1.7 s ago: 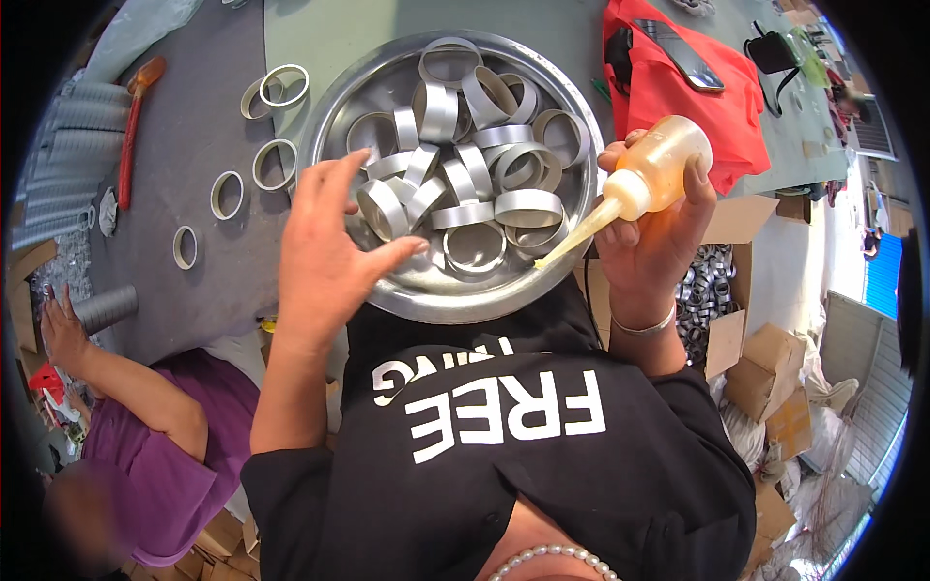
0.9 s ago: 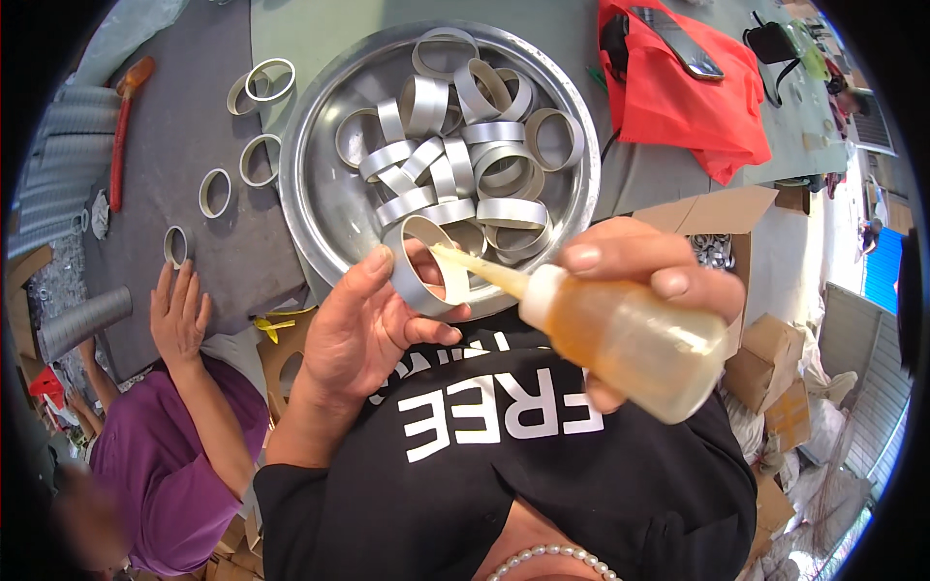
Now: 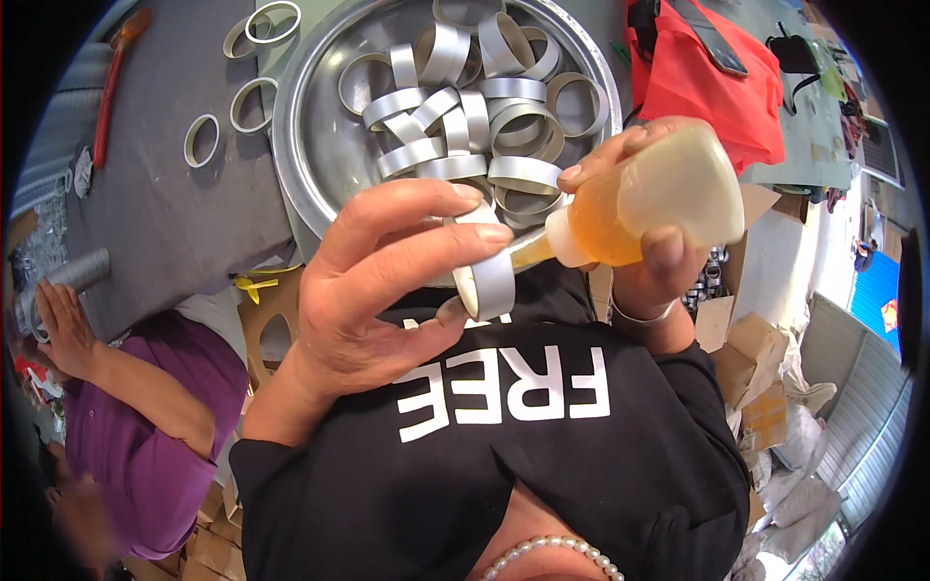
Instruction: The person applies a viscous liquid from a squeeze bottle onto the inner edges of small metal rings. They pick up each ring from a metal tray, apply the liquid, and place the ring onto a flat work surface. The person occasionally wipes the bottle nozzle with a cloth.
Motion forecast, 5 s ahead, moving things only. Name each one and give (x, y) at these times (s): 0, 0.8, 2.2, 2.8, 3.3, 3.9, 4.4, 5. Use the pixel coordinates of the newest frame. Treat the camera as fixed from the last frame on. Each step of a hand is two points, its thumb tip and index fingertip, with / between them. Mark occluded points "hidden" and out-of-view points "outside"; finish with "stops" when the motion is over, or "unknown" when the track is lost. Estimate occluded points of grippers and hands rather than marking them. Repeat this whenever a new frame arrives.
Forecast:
squeeze bottle of amber glue: (647, 200) (679, 127) (674, 313) (634, 313) (632, 122) (685, 133) (704, 142) (619, 323)
silver metal ring: (484, 264) (206, 207) stops
silver metal ring: (525, 174) (525, 174) (436, 211) (465, 242) (456, 272) (227, 170) stops
silver metal ring: (467, 200) (467, 200) (467, 200) (467, 200) (467, 200) (467, 200) (437, 225) (450, 243)
left hand: (450, 295)/(493, 236) (346, 197)/(336, 157) (366, 182)/(446, 182) (480, 304)/(441, 180) (437, 289)/(398, 227) (402, 230)/(383, 180) (448, 253)/(435, 183) (396, 223)/(454, 209)
right hand: (654, 234)/(639, 129) (734, 127)/(666, 95) (629, 387)/(752, 249) (586, 376)/(681, 242) (699, 115)/(596, 91) (740, 139)/(660, 89) (762, 160)/(683, 95) (556, 382)/(687, 268)

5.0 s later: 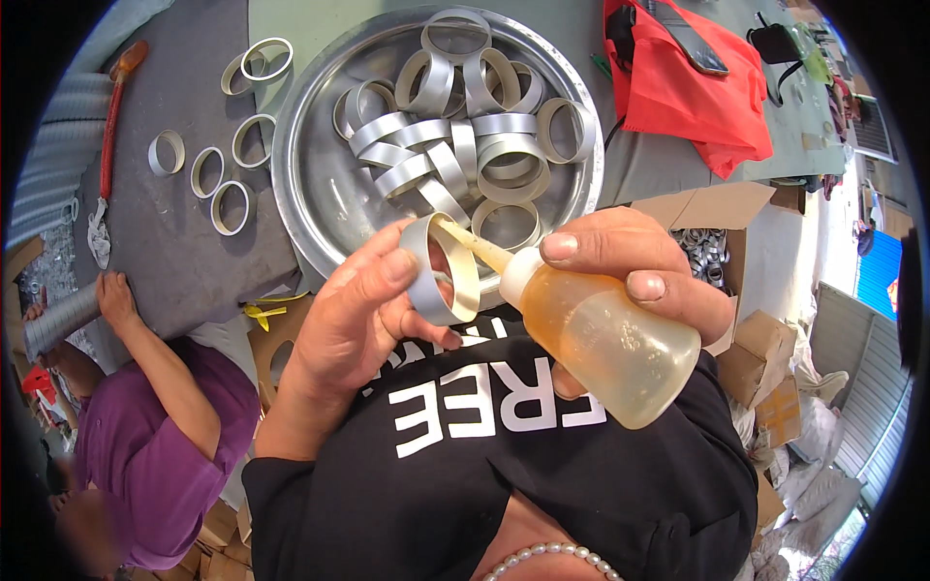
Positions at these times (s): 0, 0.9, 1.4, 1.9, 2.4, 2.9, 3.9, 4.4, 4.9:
squeeze bottle of amber glue: (599, 334) (610, 161) (661, 142) (696, 158) (685, 146) (660, 302) (651, 200) (664, 142) (683, 144)
silver metal ring: (440, 269) (478, 294) (238, 255) stops
silver metal ring: hidden hidden hidden (449, 254) (428, 138) (441, 231) (486, 275) (268, 279) (176, 261)
silver metal ring: (506, 227) (506, 227) (506, 227) (504, 232) (474, 205) stops
left hand: (391, 252)/(446, 235) (448, 313)/(454, 286) (294, 252)/(262, 223) (466, 265)/(471, 244) (451, 176)/(409, 90) (382, 222)/(442, 201) (470, 287)/(502, 260) (309, 316)/(269, 246) (425, 246)/(377, 205)
right hand: (546, 393)/(657, 277) (663, 145)/(568, 129) (717, 145)/(635, 106) (746, 163)/(673, 117) (737, 153)/(662, 104) (636, 388)/(735, 211) (678, 224)/(621, 130) (709, 139)/(638, 110) (735, 151)/(661, 110)

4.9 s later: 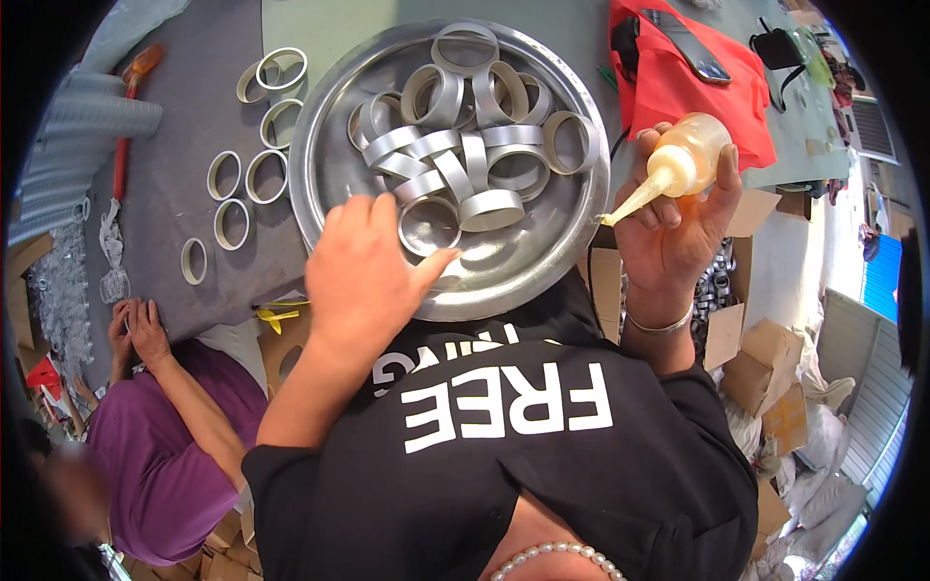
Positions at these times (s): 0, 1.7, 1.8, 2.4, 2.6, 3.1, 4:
squeeze bottle of amber glue: (686, 155) (629, 210) (625, 201) (664, 145) (676, 148) (686, 161) (610, 336)
silver metal ring: (430, 227) (494, 313) (493, 312) (191, 225) (191, 225) hidden hidden
silver metal ring: (491, 211) (491, 211) (491, 211) (491, 211) (491, 211) (482, 233) (471, 264)
left hand: (438, 254)/(392, 212) (486, 320)/(506, 307) (486, 320)/(507, 310) (299, 229)/(262, 189) (480, 257)/(477, 227) (494, 259)/(458, 220) (462, 302)/(456, 217)
right hand: (736, 161)/(664, 122) (668, 219)/(592, 160) (668, 197)/(580, 161) (714, 144)/(639, 114) (727, 153)/(652, 118) (737, 169)/(662, 122) (559, 383)/(663, 284)

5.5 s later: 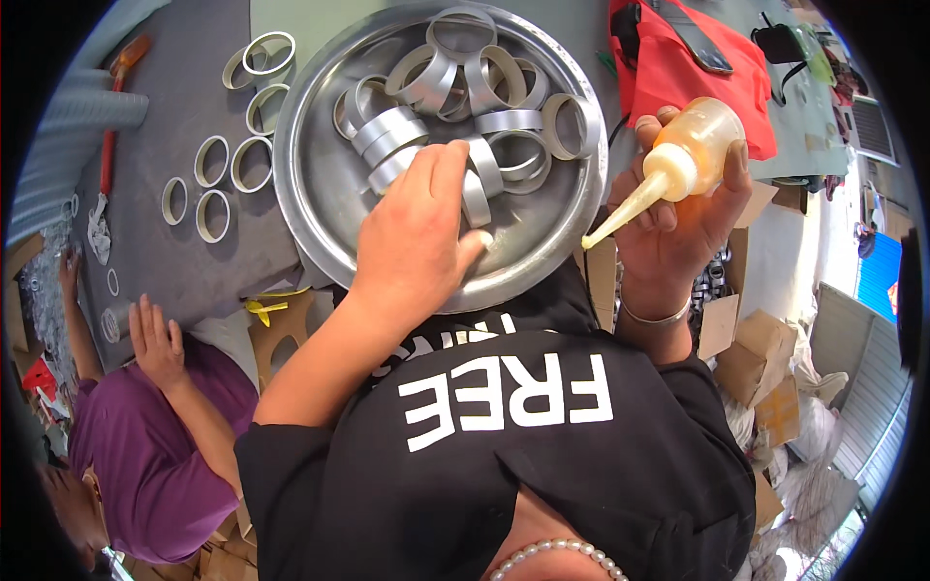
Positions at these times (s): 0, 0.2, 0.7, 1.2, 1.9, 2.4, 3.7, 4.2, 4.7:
squeeze bottle of amber glue: (692, 150) (696, 157) (649, 297) (617, 309) (612, 162) (689, 153) (758, 187) (746, 234) (737, 205)
gray wiping cloth: hidden hidden hidden hidden hidden outside outside (543, 87) (566, 189)
silver metal ring: hidden hidden (436, 248) (459, 262) (496, 288) (215, 221) stops
left hand: (475, 229)/(468, 155) (466, 223)/(459, 151) (399, 243)/(444, 206) (469, 323)/(448, 198) (466, 305)/(499, 281) (239, 239)/(202, 211) outside (518, 146)/(534, 102) (611, 197)/(615, 174)
right hand: (744, 157)/(665, 107) (751, 170)/(675, 113) (624, 380)/(709, 214) (574, 368)/(653, 226) (665, 146)/(570, 129) (726, 157)/(684, 132) (780, 212)/(762, 168) (763, 277)/(763, 180) (765, 247)/(737, 157)

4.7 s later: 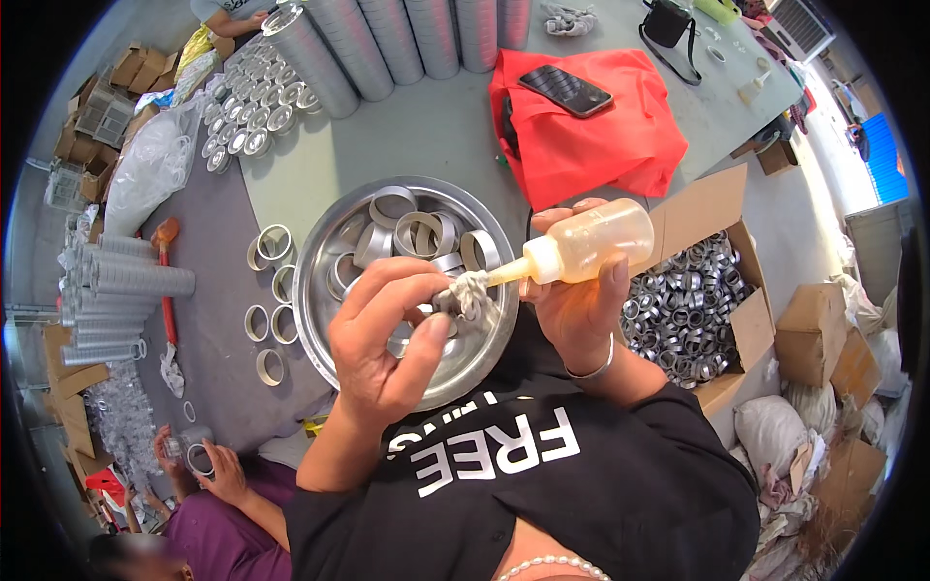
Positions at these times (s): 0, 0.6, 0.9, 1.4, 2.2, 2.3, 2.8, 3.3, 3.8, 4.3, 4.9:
squeeze bottle of amber glue: (590, 243) (590, 236) (626, 216) (617, 221) (595, 220) (585, 218) (596, 213) (591, 214) (523, 381) (474, 404) (490, 290)
gray wiping cloth: (465, 298) (389, 344) (336, 207) (438, 138) stops
silver metal ring: (394, 332) (394, 332) (394, 332) (394, 332) (277, 384) (306, 385) (282, 367) (291, 401) (382, 374) (366, 386) (392, 388)
left hand: (442, 307)/(443, 290) (341, 294)/(351, 290) (308, 191)/(311, 176) (366, 322)/(352, 333) (309, 380)/(275, 365) (326, 384)/(296, 368) (309, 359)/(274, 359) (331, 404)/(292, 372) (345, 360)/(417, 347) (390, 407)/(381, 345) (420, 399)/(406, 384)
right hand: (626, 263)/(584, 199) (639, 228)/(593, 202) (668, 218)/(621, 190) (660, 219)/(606, 189) (630, 217)/(578, 188) (620, 213)/(564, 186) (628, 210)/(577, 181) (627, 213)/(569, 178) (534, 441)/(530, 323) (483, 449)/(461, 368) (495, 306)/(471, 243)

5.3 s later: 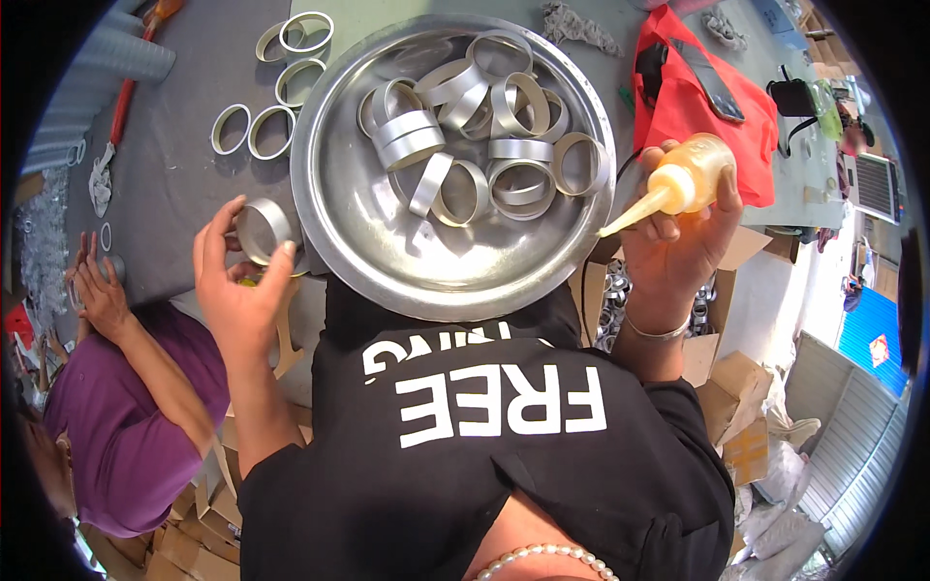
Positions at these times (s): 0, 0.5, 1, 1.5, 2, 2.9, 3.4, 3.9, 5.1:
squeeze bottle of amber glue: (690, 174) (694, 185) (681, 185) (686, 259) (673, 190) (701, 253) (623, 343) (636, 327) (660, 179)
silver metal ring: (266, 231) (222, 211) (222, 211) hidden hidden hidden hidden hidden hidden
silver metal ring: (459, 192) (424, 242) (396, 285) (546, 301) (449, 203) (441, 240) (459, 270) (488, 284) (167, 132)
left hand: (282, 251)/(240, 200) (452, 222)/(491, 155) (399, 315)/(400, 234) (490, 313)/(502, 245) (470, 264)/(461, 189) (447, 263)/(446, 205) (412, 232)/(475, 241) (486, 341)/(479, 226) (445, 236)/(410, 195)
right hand: (733, 179)/(668, 138) (740, 195)/(681, 146) (735, 198)/(665, 139) (744, 293)/(691, 177) (732, 221)/(669, 135) (745, 308)/(718, 195) (567, 397)/(684, 302) (593, 367)/(673, 257) (708, 182)/(634, 143)

